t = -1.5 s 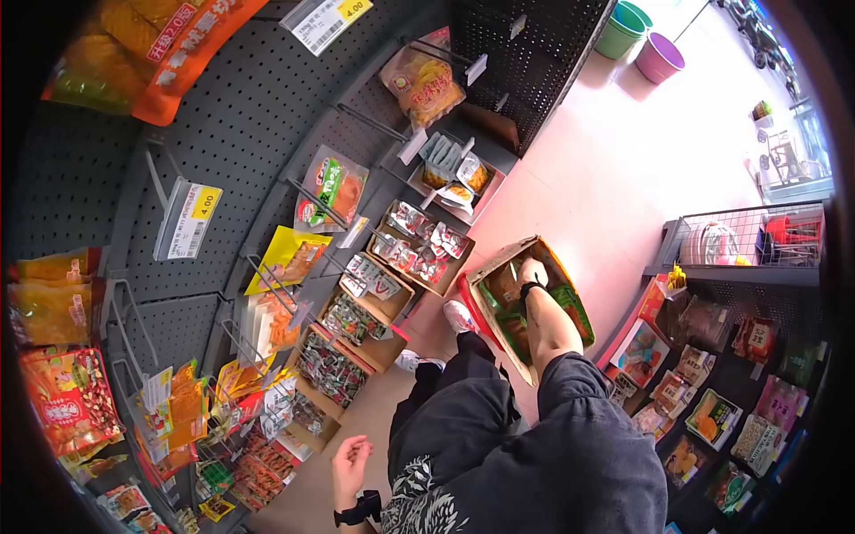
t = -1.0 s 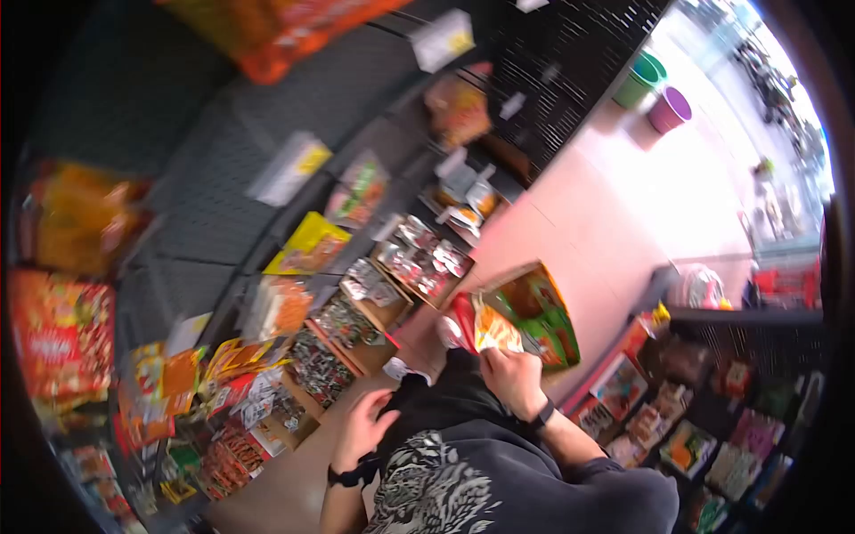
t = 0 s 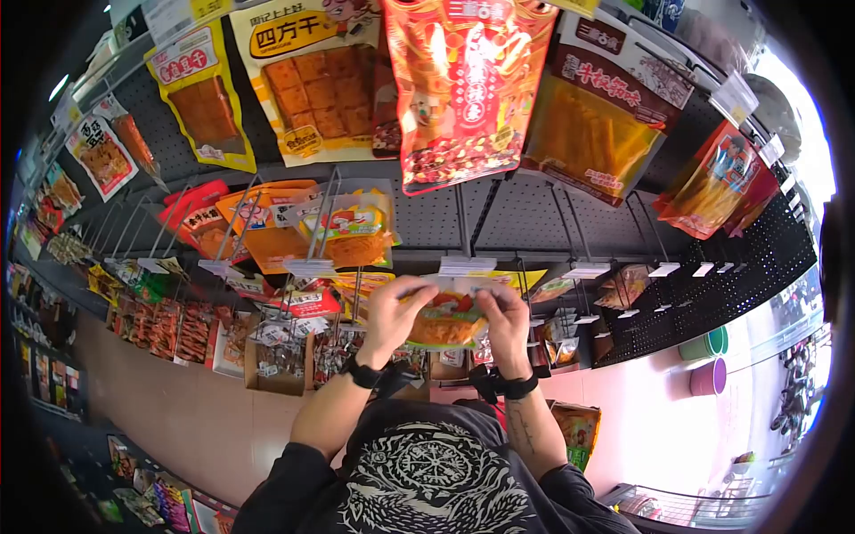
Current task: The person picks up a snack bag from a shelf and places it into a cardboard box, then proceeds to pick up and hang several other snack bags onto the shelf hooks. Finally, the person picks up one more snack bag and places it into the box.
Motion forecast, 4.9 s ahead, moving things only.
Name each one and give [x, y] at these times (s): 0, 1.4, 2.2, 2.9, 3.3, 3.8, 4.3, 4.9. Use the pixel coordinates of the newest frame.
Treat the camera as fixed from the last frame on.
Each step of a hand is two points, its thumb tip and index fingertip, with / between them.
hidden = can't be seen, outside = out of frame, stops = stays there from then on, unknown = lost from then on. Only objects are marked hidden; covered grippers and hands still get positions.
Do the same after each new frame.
green-edged orange snack bag: [448, 316] [452, 217] [444, 222] stops
green-edged orange snack bag: hidden hidden [581, 426] [571, 425] [590, 431] [516, 394] [455, 298] [451, 278]
left hand: [433, 292]/[432, 286] [439, 208]/[427, 193] [503, 412]/[503, 405] [496, 417]/[494, 412] [545, 425]/[547, 416] [524, 383]/[527, 373] [433, 277]/[432, 273] [433, 238]/[431, 235]
right hand: [478, 294]/[476, 291] [500, 277]/[507, 260] [587, 432]/[598, 424] [582, 432]/[579, 434] [589, 442]/[589, 440] [574, 374]/[580, 355] [488, 279]/[488, 277] [484, 239]/[486, 238]

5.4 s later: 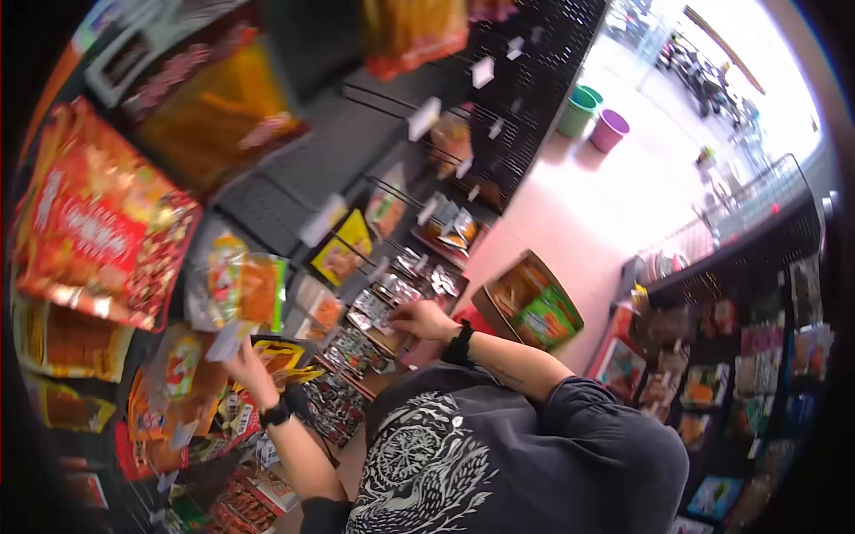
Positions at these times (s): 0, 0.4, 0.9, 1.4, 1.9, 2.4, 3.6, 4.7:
orange snack bag: hidden [520, 286] [510, 293] [522, 297] [520, 266] [364, 283] [321, 237] [283, 209]
left hand: [242, 331]/[235, 324] [368, 373]/[367, 369] [412, 371]/[402, 366] [444, 339]/[434, 332] [505, 282]/[504, 264] [329, 281]/[324, 276] [268, 226]/[284, 249] [457, 333]/[457, 329]
right hand: [398, 324]/[395, 318] [530, 298]/[543, 284] [535, 275]/[526, 291] [525, 302]/[527, 301] [532, 267]/[536, 252] [368, 239]/[366, 232] [317, 186]/[317, 182] [561, 318]/[567, 306]

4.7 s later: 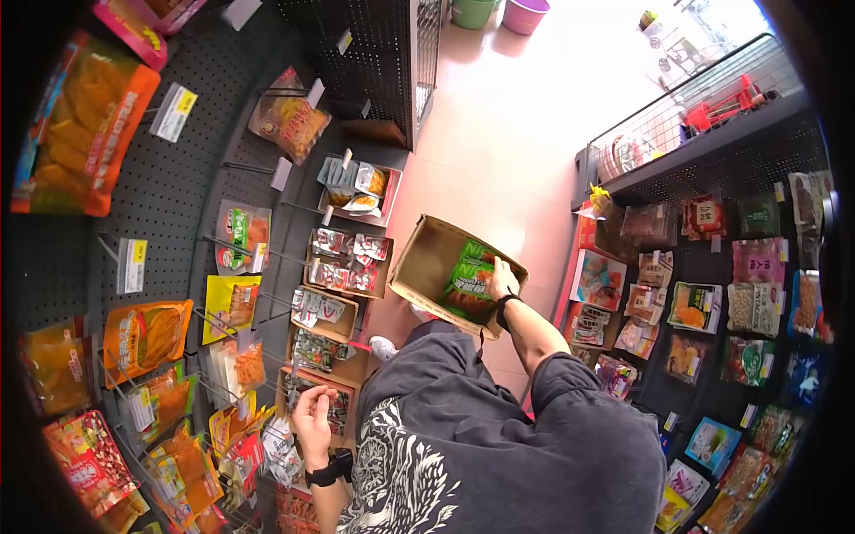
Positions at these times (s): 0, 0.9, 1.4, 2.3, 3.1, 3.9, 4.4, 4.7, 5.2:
green snack bag: [474, 278] [460, 310] [478, 274] [516, 188] [341, 42] [326, 20] [306, 18] [264, 25] [258, 22]
left hand: [325, 397]/[326, 389] [349, 387]/[341, 374] [368, 413]/[372, 412] [357, 305]/[357, 305] [314, 15]/[313, 13] outside [293, 13]/[280, 20] [357, 100]/[346, 94] [381, 266]/[379, 266]
right hand: [490, 281]/[496, 262] [465, 325]/[467, 313] [459, 316]/[465, 312] [521, 178]/[524, 176] outside outside outside outside [499, 144]/[498, 139]

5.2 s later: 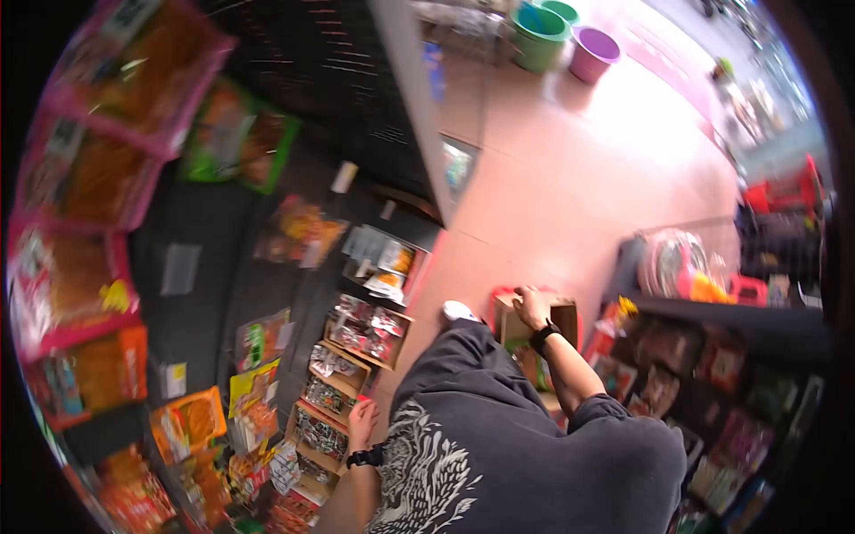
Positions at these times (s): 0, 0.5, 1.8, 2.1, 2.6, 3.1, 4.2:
green snack bag: [530, 363] [528, 365] [466, 381] [375, 355] [342, 285] [314, 172] [308, 166]
left hand: [372, 405]/[372, 400] [362, 388]/[361, 384] [401, 440]/[384, 414] [337, 457]/[333, 446] [259, 338]/[261, 325] [228, 190]/[243, 182] [226, 182]/[239, 176]
right hand: [512, 299]/[514, 290] [542, 357]/[557, 345] [419, 447]/[433, 439] [348, 455]/[321, 436] [314, 316]/[307, 284] [278, 113]/[282, 117] [262, 104]/[268, 107]

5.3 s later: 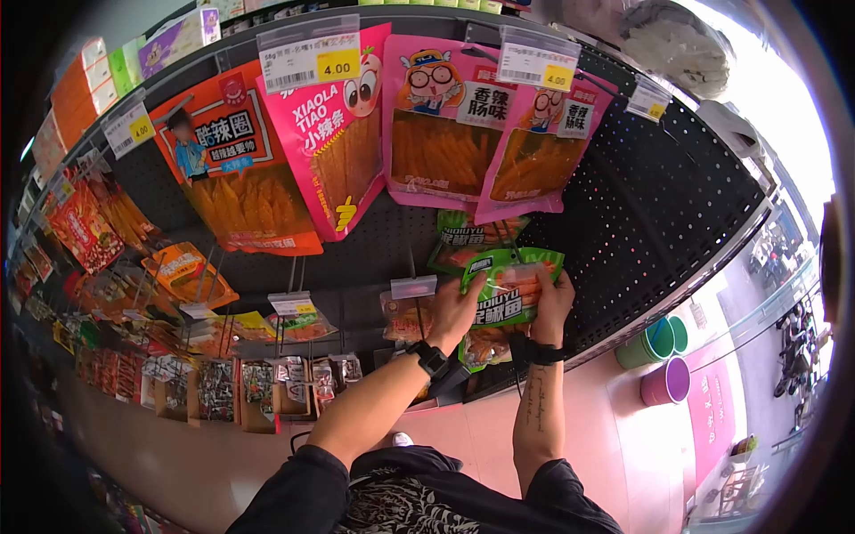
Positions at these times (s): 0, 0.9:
green snack bag: [505, 304] [478, 253]
left hand: [479, 277]/[481, 285] [461, 288]/[451, 278]
right hand: [542, 268]/[539, 267] [516, 229]/[516, 231]

